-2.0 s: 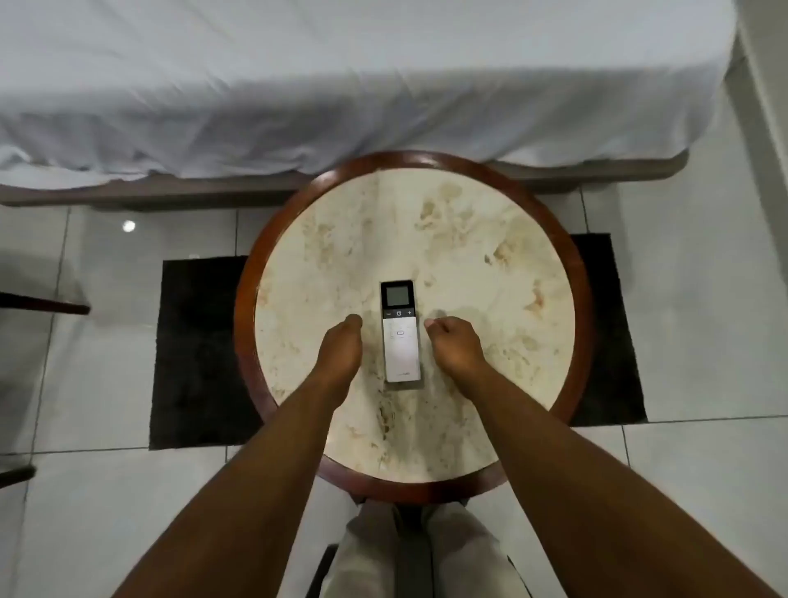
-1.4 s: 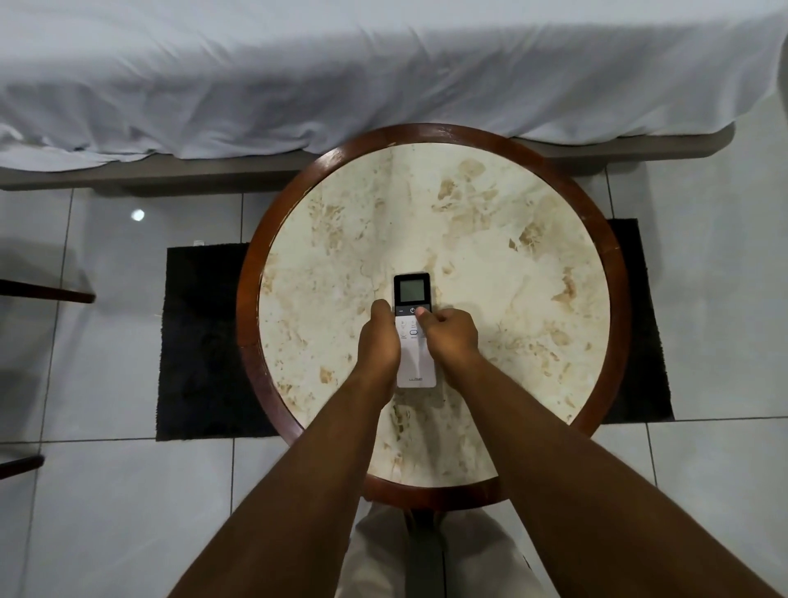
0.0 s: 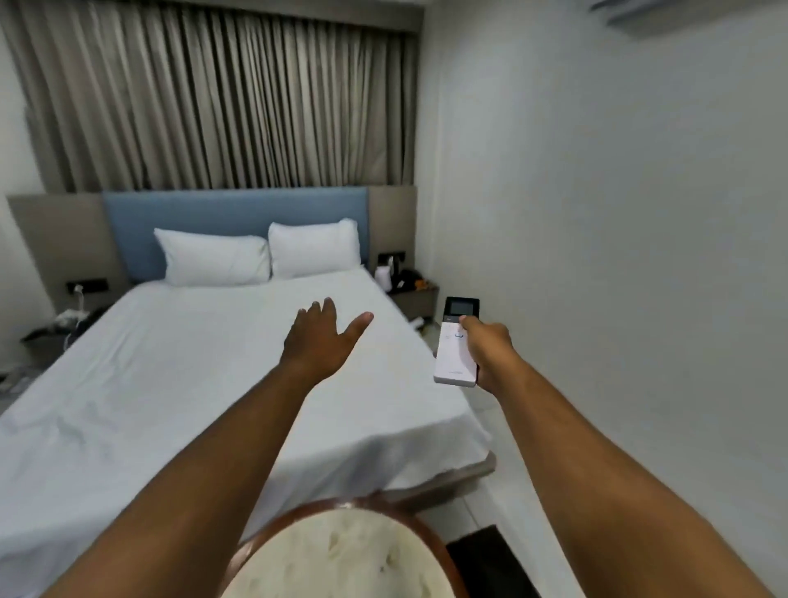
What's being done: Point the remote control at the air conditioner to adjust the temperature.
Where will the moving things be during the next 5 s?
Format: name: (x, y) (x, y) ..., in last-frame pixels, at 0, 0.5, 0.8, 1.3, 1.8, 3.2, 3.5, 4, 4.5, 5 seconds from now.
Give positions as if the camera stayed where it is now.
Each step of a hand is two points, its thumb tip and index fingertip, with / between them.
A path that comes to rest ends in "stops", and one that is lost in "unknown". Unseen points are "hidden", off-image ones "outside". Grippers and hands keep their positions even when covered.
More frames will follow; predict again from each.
white air conditioner remote control: (458, 342) (608, 173) (708, 49) (747, 10) (756, 3) outside outside outside stops
left hand: (367, 313)/(325, 299) (480, 148)/(421, 96) (571, 67)/outside (586, 20)/outside (597, 8)/outside (596, 5)/outside (599, 3)/outside outside outside outside
right hand: (459, 320)/(457, 332) (620, 138)/(607, 153) outside/(699, 31) outside outside outside outside outside outside outside

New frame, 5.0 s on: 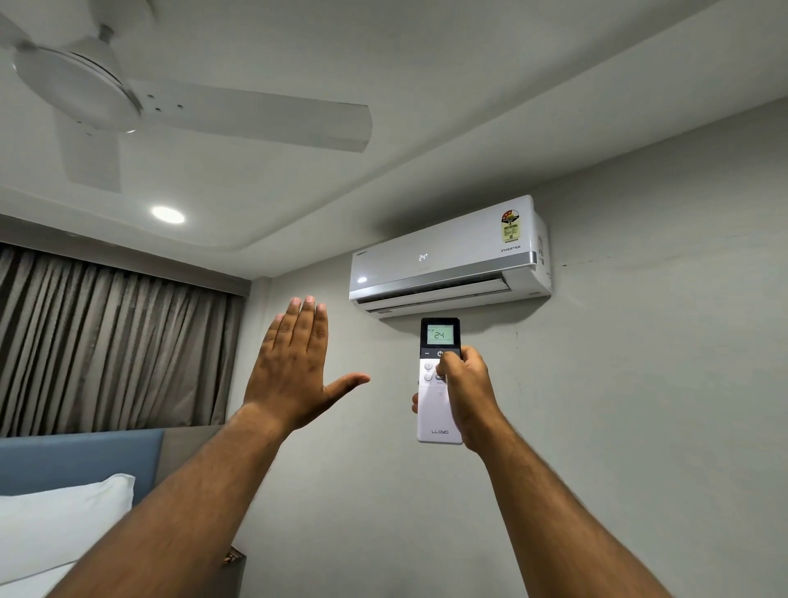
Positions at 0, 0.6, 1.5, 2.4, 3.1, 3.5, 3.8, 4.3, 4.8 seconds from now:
left hand: (362, 373)/(314, 305) (357, 374)/(308, 309) (355, 382)/(310, 317) (359, 383)/(316, 314) (364, 382)/(317, 315) (364, 381)/(316, 315) (361, 380)/(313, 314) (361, 382)/(313, 318) (359, 384)/(309, 320)

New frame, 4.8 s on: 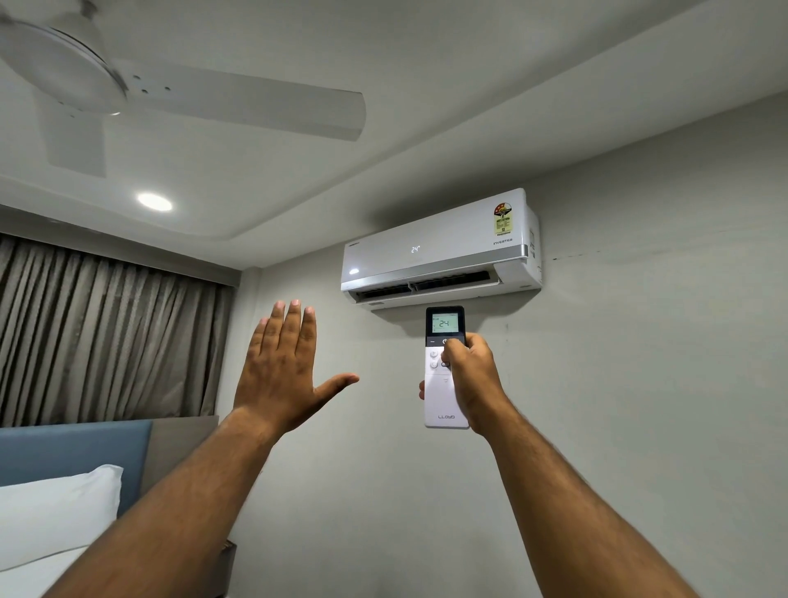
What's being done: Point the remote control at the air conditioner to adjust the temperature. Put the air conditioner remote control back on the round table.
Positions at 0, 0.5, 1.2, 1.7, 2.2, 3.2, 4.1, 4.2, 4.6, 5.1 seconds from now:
white air conditioner remote control: (446, 367) (440, 372) (436, 375) (434, 377) (433, 378) (176, 500) outside outside hidden hidden
left hand: (352, 373)/(302, 310) (349, 372)/(300, 308) (347, 375)/(299, 312) (343, 376)/(296, 314) (343, 376)/(295, 314) (150, 488)/(163, 486) outside outside unknown
right hand: (446, 352)/(445, 345) (439, 356)/(438, 350) (436, 360)/(435, 354) (446, 364)/(438, 364) (447, 362)/(438, 365) (198, 476)/(184, 482) outside outside unknown

